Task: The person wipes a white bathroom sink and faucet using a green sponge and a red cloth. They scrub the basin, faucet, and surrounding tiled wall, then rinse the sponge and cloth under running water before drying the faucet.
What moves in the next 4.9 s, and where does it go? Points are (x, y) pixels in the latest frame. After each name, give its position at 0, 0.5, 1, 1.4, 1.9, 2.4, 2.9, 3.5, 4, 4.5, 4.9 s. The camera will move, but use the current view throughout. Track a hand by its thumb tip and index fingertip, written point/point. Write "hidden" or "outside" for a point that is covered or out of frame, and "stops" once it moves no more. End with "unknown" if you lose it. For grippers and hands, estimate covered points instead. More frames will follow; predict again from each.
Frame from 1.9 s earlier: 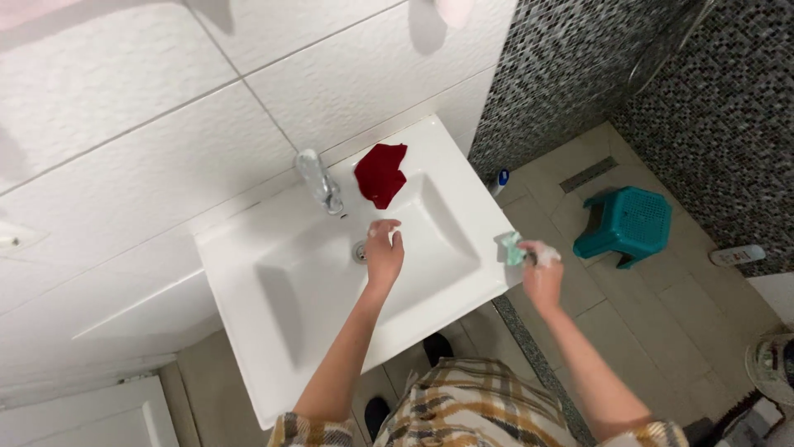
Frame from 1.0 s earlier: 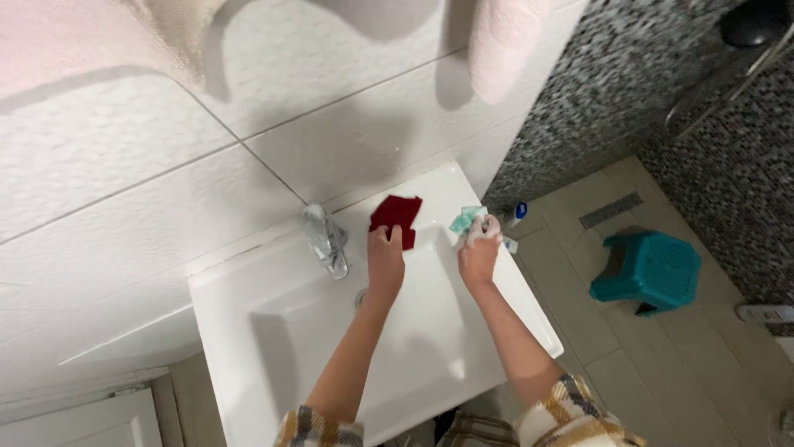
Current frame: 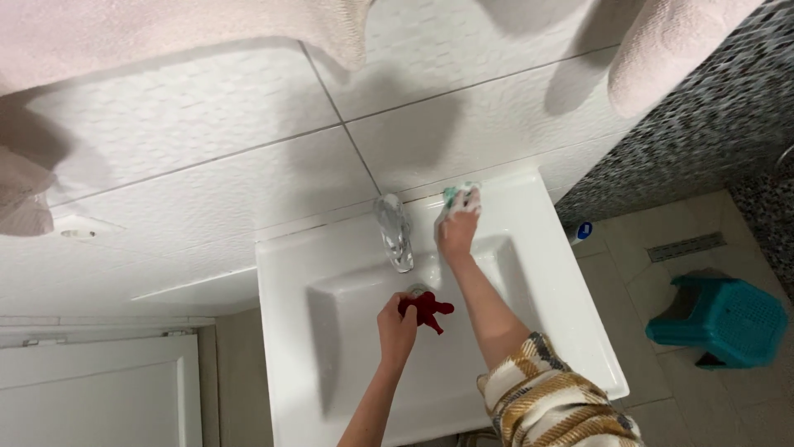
green sponge: (455, 196) (431, 218) (379, 101) (391, 171) (417, 192) (388, 133) (424, 154) (459, 175) (496, 79) (487, 96) (497, 162)
left hand: (412, 305)/(415, 295) (413, 312)/(413, 300) (413, 305)/(417, 295) (395, 280)/(392, 260) (395, 245)/(387, 206) stops
right hand: (449, 214)/(461, 191) (443, 226)/(432, 213) (385, 148)/(359, 138) (424, 187)/(427, 185) (458, 193)/(448, 192) (431, 137)/(403, 148) (440, 181)/(423, 165) (508, 180)/(496, 177) (516, 116)/(495, 103) (524, 104)/(517, 106) (527, 163)/(515, 161)

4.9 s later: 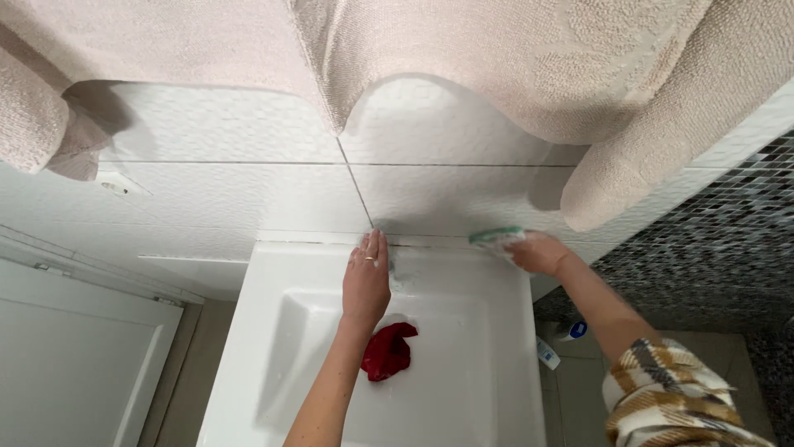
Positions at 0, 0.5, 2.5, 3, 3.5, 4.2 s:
green sponge: (495, 236) (535, 222) (244, 161) (295, 216) (327, 214) (335, 161)
left hand: (377, 274)/(381, 238) (380, 276)/(385, 241) (261, 301)/(255, 277) (258, 295)/(253, 272) (267, 295)/(263, 271) (303, 288)/(303, 264)
right hand: (521, 247)/(511, 241) (574, 239)/(559, 229) (254, 193)/(262, 190) (322, 237)/(321, 235) (364, 231)/(351, 228) (326, 198)/(317, 171)

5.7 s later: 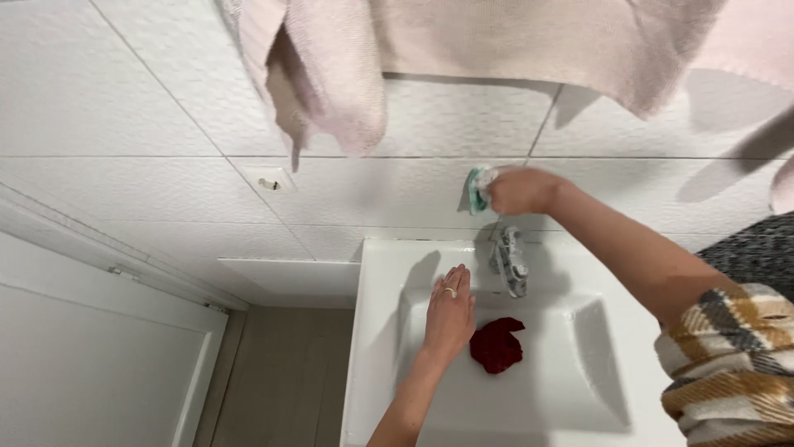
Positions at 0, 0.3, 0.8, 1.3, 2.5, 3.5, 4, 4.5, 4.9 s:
green sponge: (478, 189) (484, 189) (464, 235) hidden (522, 244) (479, 315) (481, 317) (517, 327) hidden
left hand: (472, 296)/(467, 272) (485, 300)/(481, 276) (470, 306)/(468, 281) (483, 299)/(484, 271) (511, 268)/(511, 253) (469, 305)/(456, 293) (492, 301)/(482, 297) (510, 294)/(501, 292) (504, 289)/(494, 289)
right hand: (499, 203)/(511, 208) (509, 213)/(521, 217) (458, 263)/(469, 252) (462, 234)/(460, 233) (516, 257)/(534, 250) (476, 296)/(475, 304) (473, 296)/(473, 298) (520, 300)/(500, 299) (512, 281)/(483, 284)

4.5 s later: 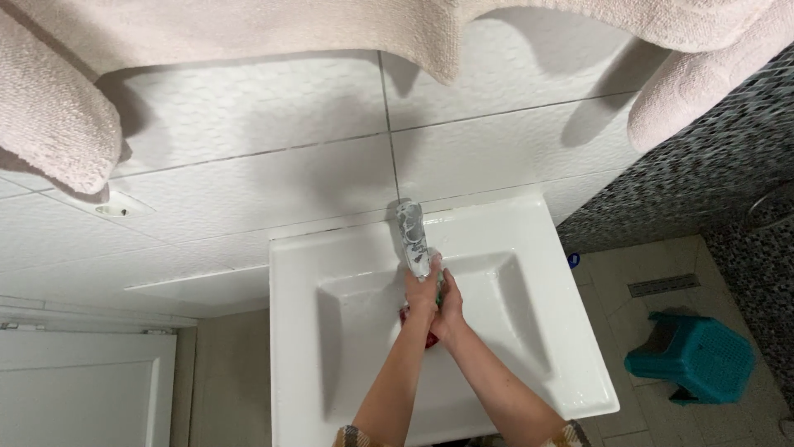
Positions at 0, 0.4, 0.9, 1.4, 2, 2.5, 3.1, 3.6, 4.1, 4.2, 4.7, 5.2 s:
green sponge: (440, 293) hidden hidden hidden (418, 295) (407, 299) (424, 292) (430, 293) (420, 291) (418, 290) (407, 288) (380, 317)
red cloth: (428, 337) (428, 337) (428, 337) (428, 337) (428, 337) (428, 337) (428, 337) (428, 337) (428, 337) (428, 337) (428, 337) (415, 313)
left hand: (427, 261)/(422, 261) (421, 258)/(417, 259) (423, 262)/(420, 263) (416, 270)/(414, 272) (422, 271)/(421, 273) (419, 275)/(420, 277) (429, 266)/(426, 267) (446, 274)/(434, 283) (420, 274)/(412, 269) (414, 272)/(413, 269) (417, 276)/(415, 277) (387, 304)/(376, 301)
right hand: (437, 266)/(422, 268) (432, 247)/(408, 256) (423, 262)/(408, 269) (413, 272)/(416, 259) (420, 262)/(418, 269) (424, 261)/(415, 259) (439, 289)/(433, 282) (427, 286)/(431, 281) (422, 276)/(425, 272) (421, 272)/(423, 269) (426, 273)/(427, 272) (412, 303)/(419, 303)

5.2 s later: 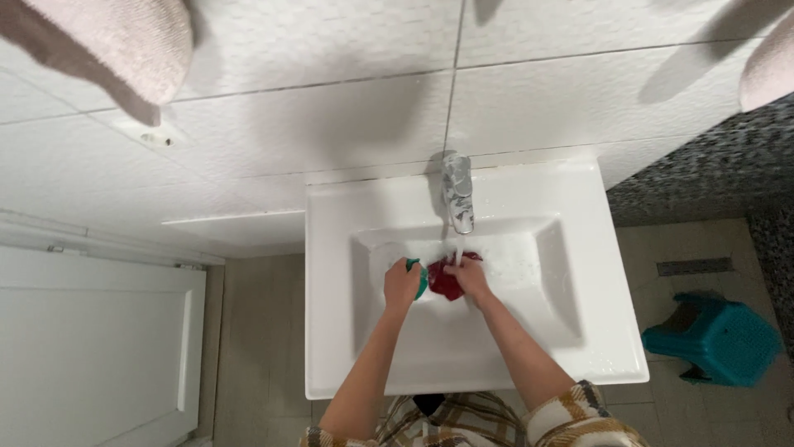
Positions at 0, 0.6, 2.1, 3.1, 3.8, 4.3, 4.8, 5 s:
green sponge: (418, 278) (338, 323) (327, 338) stops
red cloth: (449, 277) (433, 258) (471, 252) (463, 262) (483, 271) (496, 249) (521, 207) (488, 184)
left hand: (419, 265)/(407, 262) (344, 298)/(342, 298) (460, 248)/(458, 231) (470, 272)/(451, 252) (470, 245)/(470, 237) (498, 250)/(488, 252) (454, 202)/(457, 171) (467, 192)/(463, 166)
right hand: (443, 267)/(449, 268) (447, 234)/(451, 225) (481, 237)/(485, 233) (452, 242)/(452, 235) (479, 237)/(476, 245) (484, 235)/(477, 239) (476, 179)/(490, 154) (453, 163)/(450, 143)

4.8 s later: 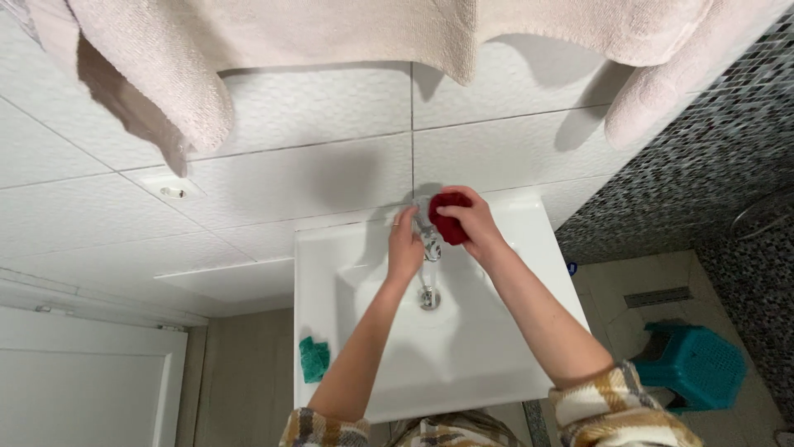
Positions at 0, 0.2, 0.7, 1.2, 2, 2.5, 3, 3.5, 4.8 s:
red cloth: (448, 216) (427, 205) (406, 178) (448, 204) (427, 276) (440, 286) (440, 274) (427, 247) (429, 273)
left hand: (418, 231)/(418, 207) (429, 224)/(425, 203) (427, 213)/(428, 212) (439, 222)/(420, 210) (416, 255)/(410, 250) (437, 249)/(433, 244) (423, 258)/(425, 252) (421, 245)/(427, 240) (416, 252)/(412, 254)
right hand: (431, 210)/(442, 191) (413, 200)/(410, 184) (395, 174)/(400, 186) (444, 189)/(447, 183) (443, 251)/(426, 254) (438, 261)/(430, 263) (439, 250)/(431, 248) (425, 241)/(431, 233) (431, 246)/(430, 250)

